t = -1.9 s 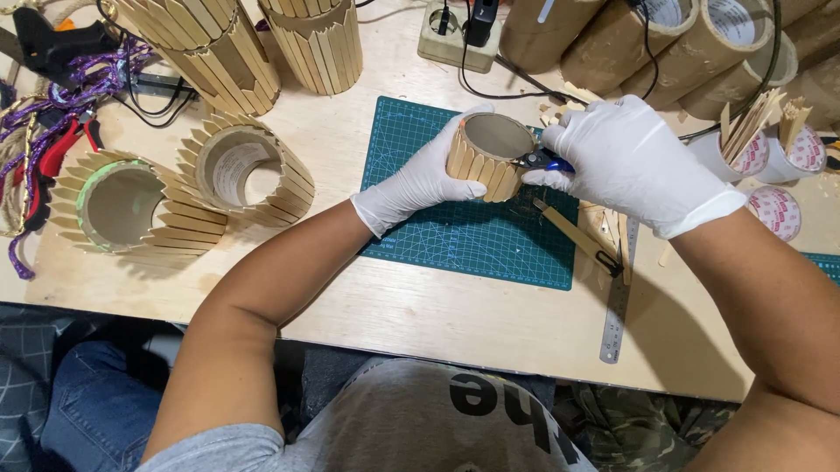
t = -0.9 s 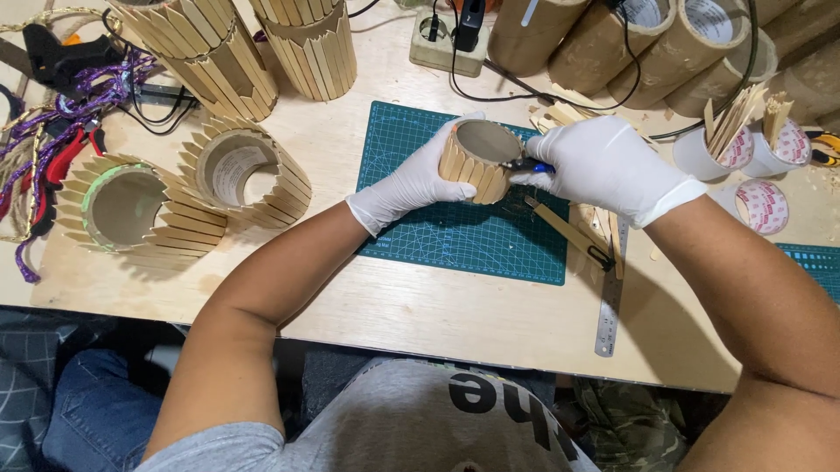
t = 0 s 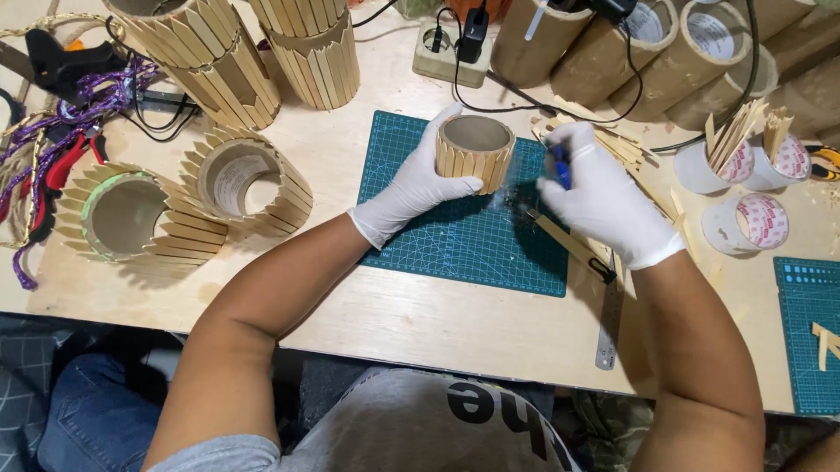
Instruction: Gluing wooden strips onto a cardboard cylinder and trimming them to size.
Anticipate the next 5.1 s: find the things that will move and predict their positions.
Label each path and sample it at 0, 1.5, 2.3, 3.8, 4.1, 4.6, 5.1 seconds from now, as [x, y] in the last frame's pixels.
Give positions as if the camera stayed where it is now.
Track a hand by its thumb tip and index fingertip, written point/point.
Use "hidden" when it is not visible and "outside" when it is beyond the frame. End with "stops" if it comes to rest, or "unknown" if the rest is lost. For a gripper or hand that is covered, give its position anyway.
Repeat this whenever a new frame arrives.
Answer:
short cardboard cylinder clad in wooden strips: [474, 152] [481, 161] [482, 161] [482, 162] [484, 165] [483, 167] [480, 158]
blue-handled flush cutters: [559, 163] [528, 178] [525, 178] [537, 172] [535, 174] [535, 176] [534, 183]
left hand: [481, 189]/[456, 109] [486, 203]/[465, 114] [484, 204]/[468, 114] [484, 204]/[471, 114] [484, 206]/[473, 115] [485, 210]/[474, 118] [485, 195]/[467, 116]
right hand: [547, 188]/[551, 151] [537, 203]/[538, 148] [548, 200]/[544, 162] [543, 191]/[548, 151] [542, 191]/[546, 159] [555, 189]/[548, 167] [554, 196]/[554, 167]

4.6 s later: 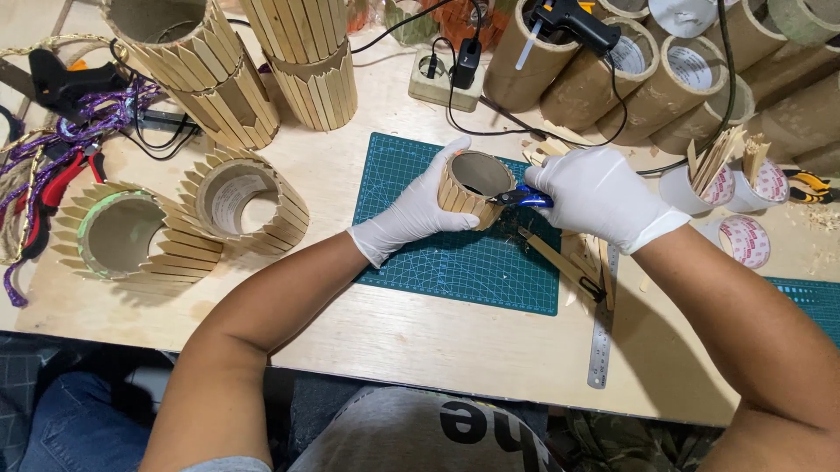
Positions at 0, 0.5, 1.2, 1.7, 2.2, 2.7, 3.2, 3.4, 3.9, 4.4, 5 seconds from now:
short cardboard cylinder clad in wooden strips: [475, 187] [472, 179] [475, 187] [478, 194] [479, 199] [478, 201] stops
blue-handled flush cutters: [525, 197] [524, 204] [539, 192] [534, 201] [536, 204] [547, 190] [542, 204] [541, 204] [541, 204] [548, 193] [546, 205]
left hand: [477, 228]/[466, 141] [477, 214]/[459, 138] [478, 226]/[469, 141] [477, 235]/[476, 150] [471, 230]/[478, 150] [468, 232]/[482, 154] [464, 232]/[483, 155] [465, 232]/[483, 156] [462, 233]/[485, 157] [457, 231]/[484, 162] [455, 234]/[488, 163]
right hand: [545, 209]/[537, 188] [543, 216]/[543, 189] [549, 210]/[547, 173] [550, 214]/[539, 179] [550, 211]/[546, 189] [561, 205]/[570, 179] [541, 218]/[546, 180] [550, 221]/[550, 182] [552, 217]/[553, 187] [565, 203]/[572, 188] [541, 221]/[551, 187]

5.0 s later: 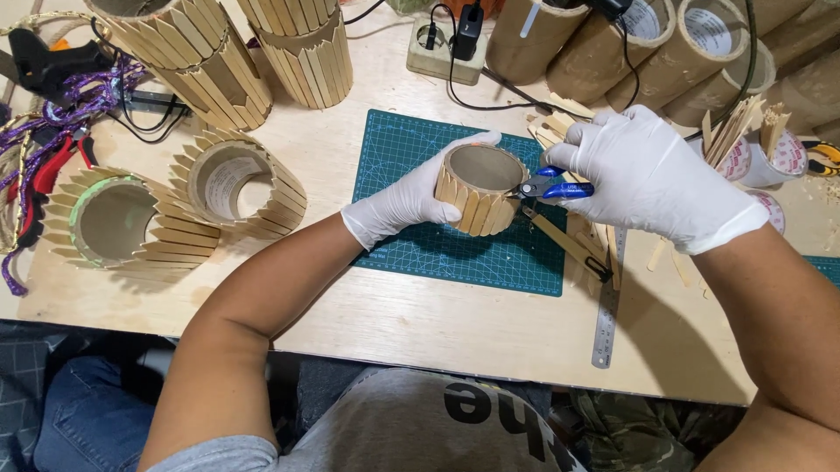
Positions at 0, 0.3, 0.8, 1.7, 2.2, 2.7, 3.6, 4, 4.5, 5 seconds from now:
short cardboard cylinder clad in wooden strips: [482, 189] [482, 192] [477, 191] [477, 193] [472, 185] [473, 187] [471, 193] [471, 199] [483, 171] [484, 127]
blue-handled flush cutters: [553, 185] [550, 190] [558, 174] [548, 188] [547, 174] [551, 174] [542, 184] [551, 176] [574, 219] [549, 213]
left hand: [458, 218]/[492, 141] [459, 220]/[496, 143] [445, 212]/[500, 147] [444, 212]/[502, 148] [441, 199]/[500, 148] [433, 200]/[503, 148] [427, 203]/[504, 159] [427, 215]/[510, 162] [485, 211]/[474, 114] [505, 192]/[439, 50]
right hand: [548, 201]/[559, 165] [566, 194]/[568, 181] [556, 193]/[562, 165] [573, 191]/[567, 178] [578, 181]/[577, 168] [542, 197]/[545, 156] [553, 195]/[538, 181] [541, 200]/[528, 184] [553, 238]/[565, 189] [534, 226]/[552, 185]

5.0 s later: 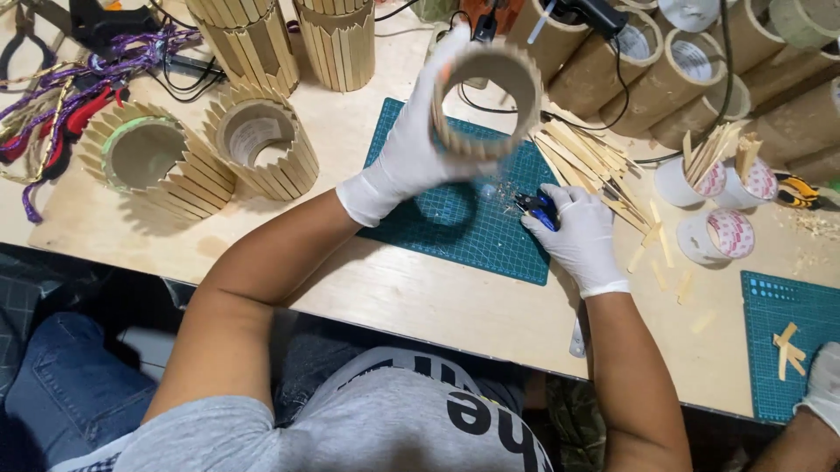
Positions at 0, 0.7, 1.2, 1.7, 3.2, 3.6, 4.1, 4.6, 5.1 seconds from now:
short cardboard cylinder clad in wooden strips: [486, 102] [501, 103] [591, 118] [684, 93] outside [559, 76] [563, 88] [551, 79] [551, 81]
left hand: [499, 165]/[453, 31] [490, 112]/[505, 61] [429, 72]/[527, 58] [453, 452]/[591, 234] outside [515, 68]/[557, 29] [572, 150]/[566, 66] [531, 96]/[543, 44] [491, 63]/[543, 39]
right hand: [523, 219]/[543, 184] [548, 205]/[565, 168] [538, 262]/[708, 98] [749, 148]/[596, 71] [606, 212]/[637, 156] [588, 152]/[656, 89] [609, 121]/[639, 114] [792, 113]/[773, 124] [609, 140]/[637, 114]

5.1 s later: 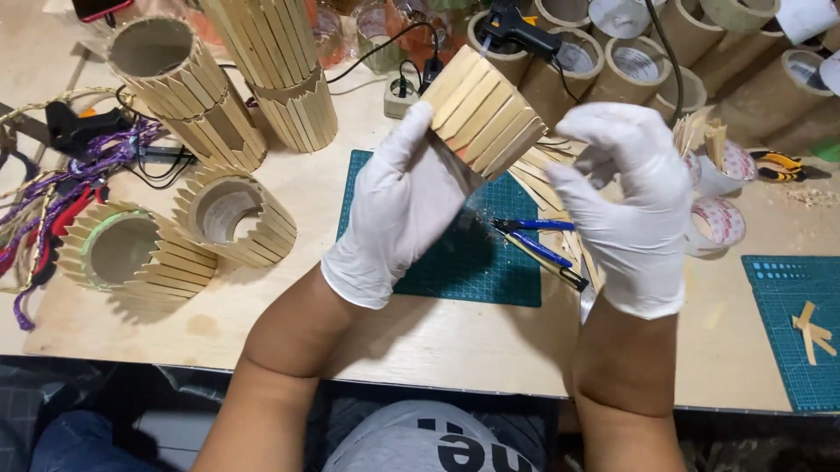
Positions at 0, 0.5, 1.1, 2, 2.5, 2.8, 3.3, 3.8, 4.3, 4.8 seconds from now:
short cardboard cylinder clad in wooden strips: [482, 114] [446, 80] [440, 82] [451, 82] [459, 89] [454, 88] [445, 79] [412, 114] [473, 137] [505, 111]
left hand: [419, 110]/[467, 78] [404, 110]/[415, 61] [399, 123]/[418, 77] [401, 113]/[419, 69] [444, 183]/[420, 144] [413, 143]/[415, 88] [366, 96]/[411, 53] [359, 86]/[380, 102] [387, 112]/[435, 113] [499, 195]/[487, 161]
right hand: [545, 159]/[563, 131] [456, 195]/[480, 114] [515, 181]/[503, 169] [645, 176]/[599, 198] [462, 191]/[473, 191] [500, 186]/[507, 190] [814, 123]/[776, 151] [555, 214]/[595, 187] [519, 180]/[533, 185] [702, 85]/[704, 80]

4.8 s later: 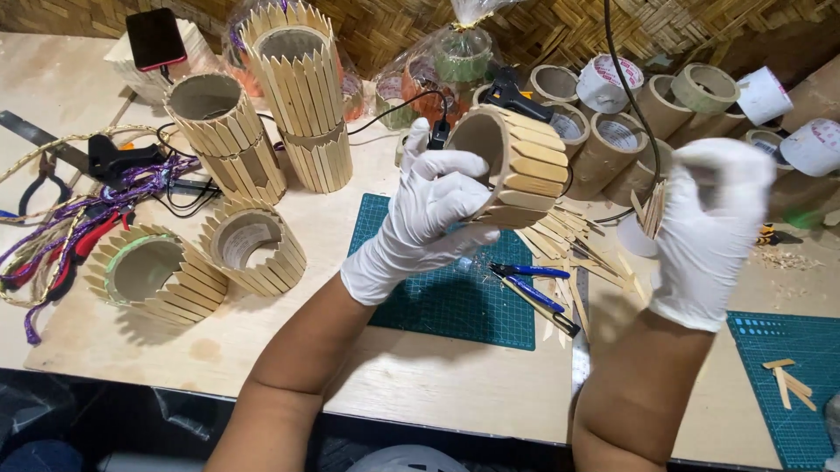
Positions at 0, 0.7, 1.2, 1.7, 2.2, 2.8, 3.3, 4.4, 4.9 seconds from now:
short cardboard cylinder clad in wooden strips: [509, 168] [547, 158] [498, 167] [462, 151] [476, 164] [482, 170] [462, 147] [488, 179] [509, 218]
left hand: [502, 237]/[493, 208] [510, 244]/[505, 177] [433, 148]/[460, 134] [401, 134]/[438, 125] [419, 139]/[442, 149] [428, 150]/[447, 129] [401, 137]/[429, 135] [486, 234]/[471, 209] [514, 262]/[516, 251]
right hand: [670, 158]/[671, 154] [520, 211]/[545, 185] [496, 214]/[495, 210] [631, 216]/[632, 203] [513, 215]/[525, 183] [551, 200]/[543, 214] [626, 208]/[634, 197] [581, 205]/[577, 197] [562, 250]/[558, 208]

